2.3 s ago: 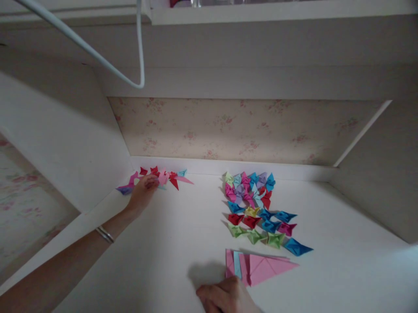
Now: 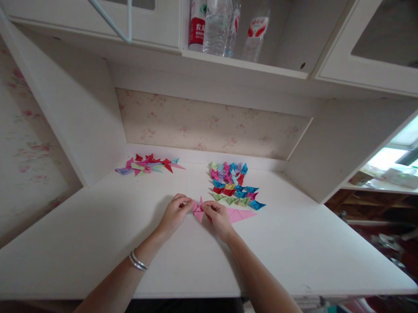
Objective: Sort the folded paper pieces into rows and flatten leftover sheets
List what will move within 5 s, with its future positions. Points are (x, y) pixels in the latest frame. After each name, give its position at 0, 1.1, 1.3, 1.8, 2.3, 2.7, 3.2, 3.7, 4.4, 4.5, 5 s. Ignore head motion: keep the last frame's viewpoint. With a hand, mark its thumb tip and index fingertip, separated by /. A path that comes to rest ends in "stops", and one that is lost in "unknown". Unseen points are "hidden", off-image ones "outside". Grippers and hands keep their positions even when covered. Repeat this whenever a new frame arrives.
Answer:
pink origami crane: (199, 209) (200, 205) (200, 205) (200, 205) (199, 206) (200, 206) (202, 206) (206, 194) (208, 195) stops
left hand: (195, 202)/(194, 204) (198, 203)/(199, 207) (197, 203)/(199, 206) (196, 201)/(197, 206) (195, 201)/(197, 206) (195, 202)/(198, 206) (200, 206)/(201, 211) (204, 189)/(205, 192) (216, 195)/(217, 190) (213, 195)/(213, 187) (212, 189)/(210, 191)
right hand: (203, 205)/(201, 209) (206, 202)/(204, 205) (206, 201)/(204, 205) (207, 201)/(203, 205) (206, 201)/(203, 205) (206, 201)/(203, 206) (209, 200)/(206, 205) (211, 197)/(208, 204) (242, 186)/(240, 195) (241, 186)/(239, 196) (233, 188)/(233, 197)

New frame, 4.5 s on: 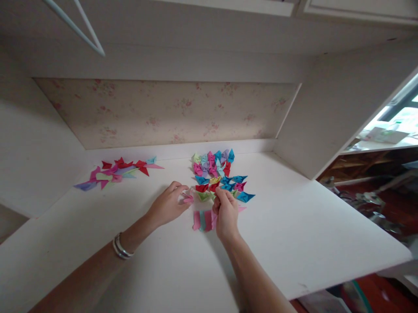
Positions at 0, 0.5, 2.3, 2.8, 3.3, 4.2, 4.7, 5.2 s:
pink origami crane: (187, 198) (192, 197) (241, 164) (237, 169) stops
left hand: (190, 201)/(191, 190) (191, 192)/(191, 193) (240, 156)/(244, 157) (235, 161)/(240, 160) (232, 155)/(235, 156) (155, 223)/(144, 229) (154, 223)/(140, 230) (155, 221)/(143, 228)
right hand: (219, 188)/(219, 199) (210, 191)/(211, 202) (161, 253)/(165, 251) unknown

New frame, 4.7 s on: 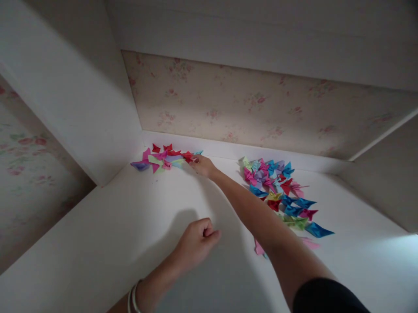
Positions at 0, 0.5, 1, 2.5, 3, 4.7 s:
red folded paper piece: (188, 156) (185, 155) (195, 171) (225, 226) (228, 229) (329, 209)
left hand: (219, 233)/(205, 237) (218, 230)/(207, 235) (206, 209)/(203, 217) (221, 231)/(218, 224) (224, 235)/(219, 225) (223, 238)/(221, 240)
right hand: (191, 163)/(191, 160) (185, 156)/(186, 156) (199, 177)/(195, 177) (243, 232)/(238, 231) (249, 232)/(241, 238) (353, 215)/(343, 209)

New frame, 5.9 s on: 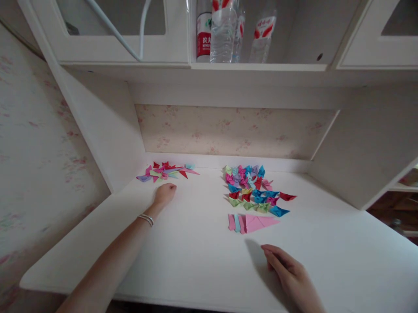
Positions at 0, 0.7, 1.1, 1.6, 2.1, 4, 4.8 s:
pink folded paper piece: (155, 178) (158, 174) (212, 198) (224, 215) (226, 215) (283, 199) (283, 202)
left hand: (176, 187)/(176, 190) (168, 177)/(170, 178) (205, 200)/(203, 197) (219, 210)/(215, 204) (219, 212)/(217, 212) (284, 198)/(282, 200) (216, 218)/(207, 222)
right hand: (265, 252)/(260, 249) (267, 249)/(261, 246) (245, 228)/(239, 226) (232, 216)/(229, 220) (236, 216)/(231, 221) (262, 263)/(255, 267) (253, 258)/(246, 260)

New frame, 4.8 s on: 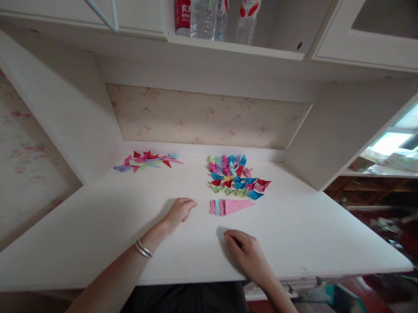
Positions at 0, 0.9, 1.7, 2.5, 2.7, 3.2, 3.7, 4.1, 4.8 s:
light blue folded paper piece: (173, 156) (173, 156) (173, 156) (173, 156) (173, 156) (173, 153) (186, 166) (194, 191) (197, 194)
left hand: (197, 204)/(188, 208) (202, 204)/(190, 210) (202, 204)/(191, 212) (203, 206)/(195, 216) (202, 206)/(193, 216) (201, 207)/(191, 213) (190, 189)/(188, 199) (188, 188)/(191, 191) (191, 195)/(193, 198)
right hand: (229, 235)/(223, 238) (230, 236)/(223, 238) (228, 239)/(222, 240) (184, 164)/(182, 168) (181, 157)/(181, 156) (178, 155)/(177, 156) (192, 169)/(191, 169) (202, 195)/(199, 193) (207, 191)/(206, 188)

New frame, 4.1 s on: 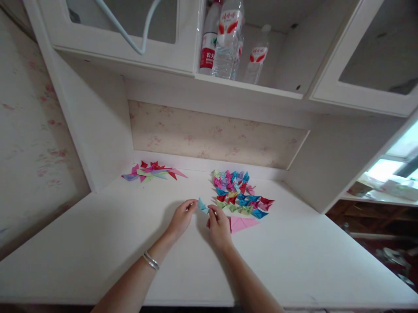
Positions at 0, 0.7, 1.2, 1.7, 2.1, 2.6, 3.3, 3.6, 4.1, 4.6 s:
light blue folded paper piece: (203, 206) (206, 209) (204, 207) (205, 209) (204, 209) (205, 208) (275, 219) (270, 221) (267, 217) (275, 217)
left hand: (199, 203)/(200, 205) (201, 209)/(201, 213) (200, 207)/(200, 210) (200, 209)/(200, 213) (200, 209)/(201, 212) (200, 209)/(201, 210) (202, 212)/(202, 214) stops
right hand: (211, 210)/(208, 208) (216, 207)/(214, 203) (216, 207)/(215, 205) (216, 206)/(215, 206) (215, 206)/(214, 207) (216, 206)/(215, 207) (284, 218)/(282, 219) (276, 219)/(276, 221) (273, 215)/(272, 217) (281, 215)/(280, 215)

